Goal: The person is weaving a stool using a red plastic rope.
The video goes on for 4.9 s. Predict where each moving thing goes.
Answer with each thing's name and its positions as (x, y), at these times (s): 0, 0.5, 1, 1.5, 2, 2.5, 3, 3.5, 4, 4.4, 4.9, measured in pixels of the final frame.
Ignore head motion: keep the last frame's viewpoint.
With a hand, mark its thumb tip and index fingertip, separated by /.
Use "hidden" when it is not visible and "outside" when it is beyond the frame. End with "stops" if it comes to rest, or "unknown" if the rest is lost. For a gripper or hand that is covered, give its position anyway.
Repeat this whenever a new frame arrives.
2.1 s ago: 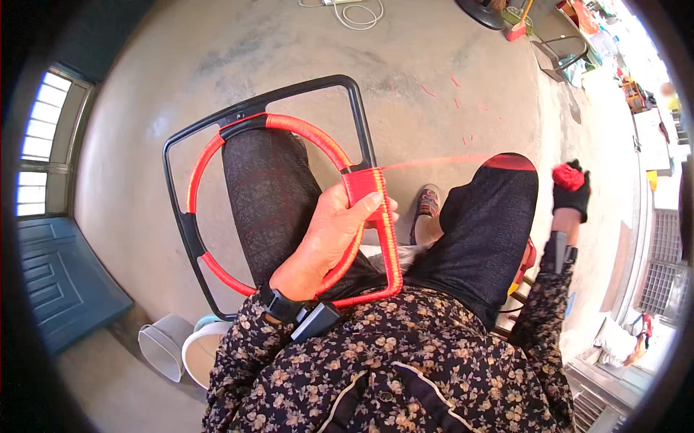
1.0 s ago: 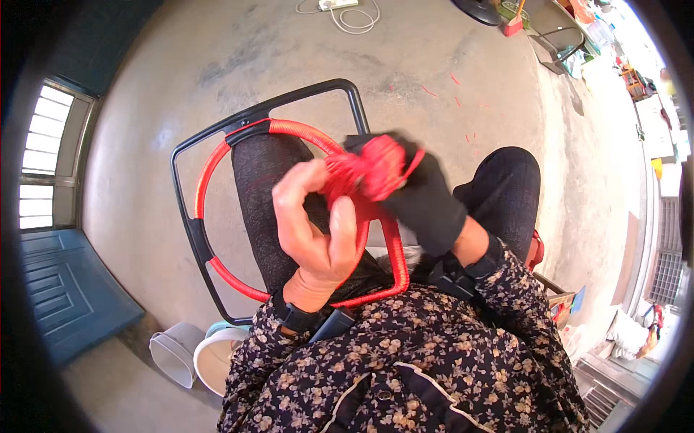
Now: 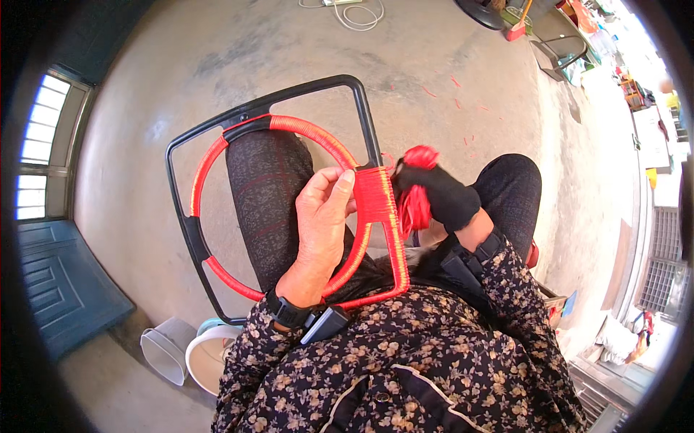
bundle of red plastic rope: (416, 193) (432, 172) (419, 192) (425, 193) (358, 153) (319, 154) (406, 150) (430, 178) (425, 171) (503, 154) (424, 198)
left hand: (346, 175)/(349, 174) (372, 188)/(386, 176) (365, 194)/(357, 189) (369, 192)/(360, 192) (322, 174)/(321, 151) (325, 179)/(333, 160) (338, 182)/(345, 171) (345, 177)/(348, 172) (355, 179)/(352, 176) (373, 190)/(379, 183) (333, 182)/(350, 174)
right hand: (399, 172)/(390, 175) (433, 138)/(428, 144) (396, 177)/(396, 185) (406, 171)/(402, 182) (385, 174)/(366, 148) (386, 150)/(381, 148) (425, 143)/(411, 137) (413, 167)/(400, 164) (406, 148)/(399, 152) (503, 123)/(480, 121) (422, 213)/(415, 189)

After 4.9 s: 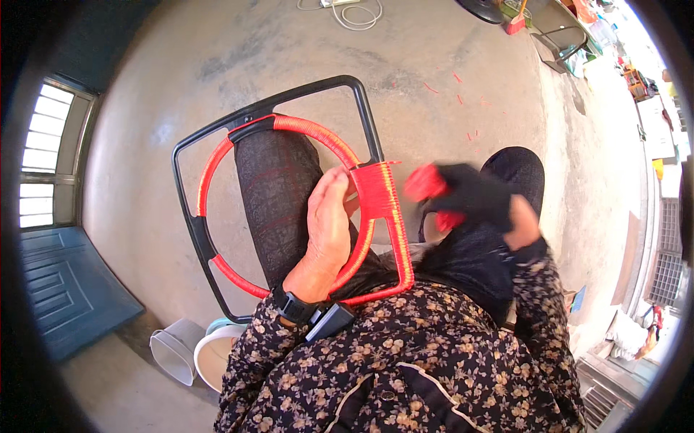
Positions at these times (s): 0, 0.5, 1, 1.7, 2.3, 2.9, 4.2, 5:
bundle of red plastic rope: (433, 193) (330, 175) (430, 155) (436, 167) (410, 190) (533, 148) (442, 158) (464, 148)
left hand: (341, 175)/(358, 168) (329, 173)/(321, 153) (347, 170)/(349, 158) (349, 169)/(351, 163) (346, 165)/(345, 159) (343, 165)/(351, 163) (364, 167)/(376, 165) (386, 183)/(393, 178)
right hand: (431, 207)/(424, 184) (392, 146)/(401, 101) (441, 156)/(439, 133) (416, 151)/(408, 146) (381, 193)/(377, 190) (542, 120)/(536, 129) (449, 124)/(450, 136) (451, 128)/(455, 127)

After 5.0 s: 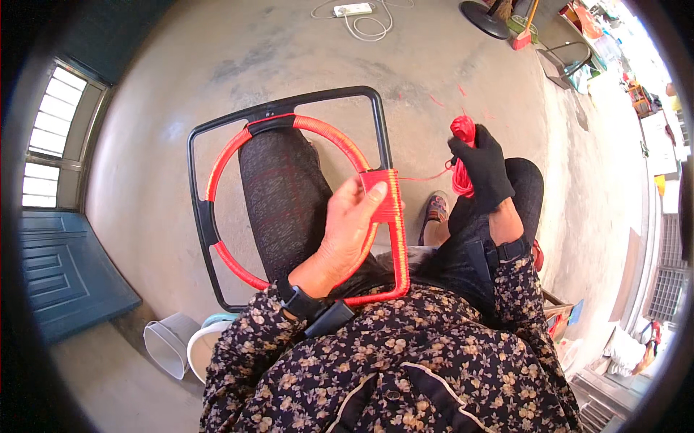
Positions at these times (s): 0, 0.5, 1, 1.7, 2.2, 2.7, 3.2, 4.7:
black metal stool frame with red-wrapped ring: (296, 199) (297, 199) (305, 194) (300, 194) (295, 197) (297, 196) (298, 196) (322, 186)
bundle of red plastic rope: (463, 156) (417, 187) (427, 179) (326, 160) (329, 162) (424, 137) (441, 166) (609, 201)
left hand: (387, 186)/(393, 182) (369, 186)/(359, 178) (374, 181)/(367, 176) (351, 177)/(350, 157) (355, 177)/(356, 161) (354, 176)/(359, 165) (360, 171)/(361, 164) (416, 190)/(423, 182)
right hand: (451, 136)/(455, 136) (396, 171)/(393, 173) (405, 162)/(404, 160) (391, 156)/(386, 152) (416, 152)/(396, 156) (456, 143)/(441, 125) (428, 152)/(420, 151) (627, 198)/(623, 189)

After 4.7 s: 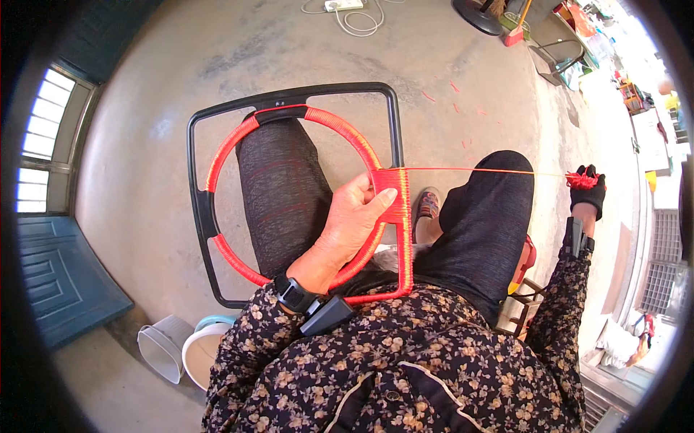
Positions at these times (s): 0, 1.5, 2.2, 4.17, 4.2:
black metal stool frame with red-wrapped ring: (298, 195) (277, 204) stops
bundle of red plastic rope: (581, 181) (415, 163) (399, 171) (428, 166) (432, 164)
left hand: (394, 190)/(399, 181) (344, 180)/(339, 176) (348, 178)/(343, 172) (335, 173)/(340, 175) (334, 174)/(339, 175)
right hand: (599, 176)/(594, 169) (419, 163)/(408, 147) (381, 153)/(376, 158) (419, 139)/(415, 144) (430, 131)/(426, 135)

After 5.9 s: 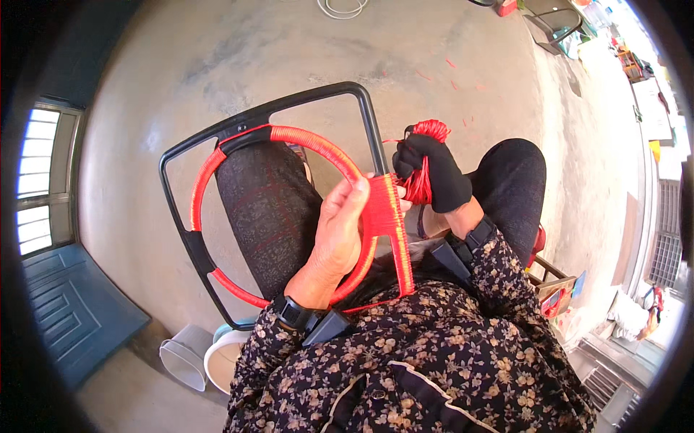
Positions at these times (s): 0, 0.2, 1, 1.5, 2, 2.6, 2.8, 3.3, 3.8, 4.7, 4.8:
black metal stool frame with red-wrapped ring: (284, 210) (285, 206) (221, 239) (250, 239) (252, 227) (272, 210) (268, 213) (279, 206) (268, 212) stops
bundle of red plastic rope: (424, 162) (424, 171) (420, 260) (439, 217) (569, 183) (322, 158) (337, 150) (296, 164) (473, 117) (396, 202) (396, 202)
left hand: (361, 180)/(384, 177) (371, 185)/(381, 176) (224, 294)/(221, 224) (261, 258)/(277, 216) (324, 191)/(325, 178) (297, 186)/(297, 161) (300, 190)/(297, 170) (331, 186)/(343, 176) (320, 195)/(319, 188) (337, 201)/(327, 197) (340, 202)/(330, 199)
right hand: (415, 134)/(420, 147) (419, 138)/(410, 148) (419, 276)/(394, 261) (451, 173)/(423, 183) (579, 161)/(561, 155) (343, 176)/(322, 157) (372, 164)/(366, 134) (350, 194)/(338, 171) (471, 159)/(473, 139) (372, 182)/(368, 187) (371, 183)/(369, 188)

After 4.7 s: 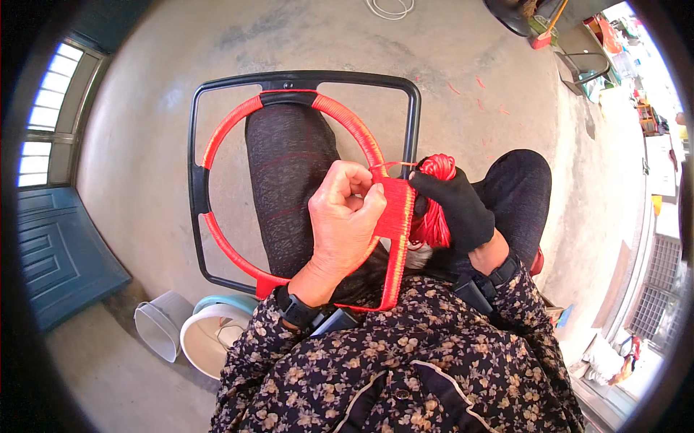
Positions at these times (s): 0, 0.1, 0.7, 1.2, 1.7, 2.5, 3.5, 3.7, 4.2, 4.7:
bundle of red plastic rope: (435, 200) (435, 200) (431, 197) (434, 201) (435, 197) (437, 201) (563, 196) (475, 186) (500, 200) (519, 211)
left hand: (377, 186)/(369, 179) (379, 188)/(371, 183) (363, 175)/(363, 171) (366, 173)/(367, 170) (369, 167)/(369, 166) (379, 181)/(372, 181) (366, 176)/(364, 173) stops
right hand: (415, 174)/(408, 179) (414, 175)/(408, 180) (409, 174)/(410, 183) (413, 179)/(412, 185) (415, 174)/(415, 182) (415, 181)/(417, 187) (578, 168)/(578, 166) (470, 168)/(463, 166) (500, 166)/(495, 169) (556, 159)/(546, 174)

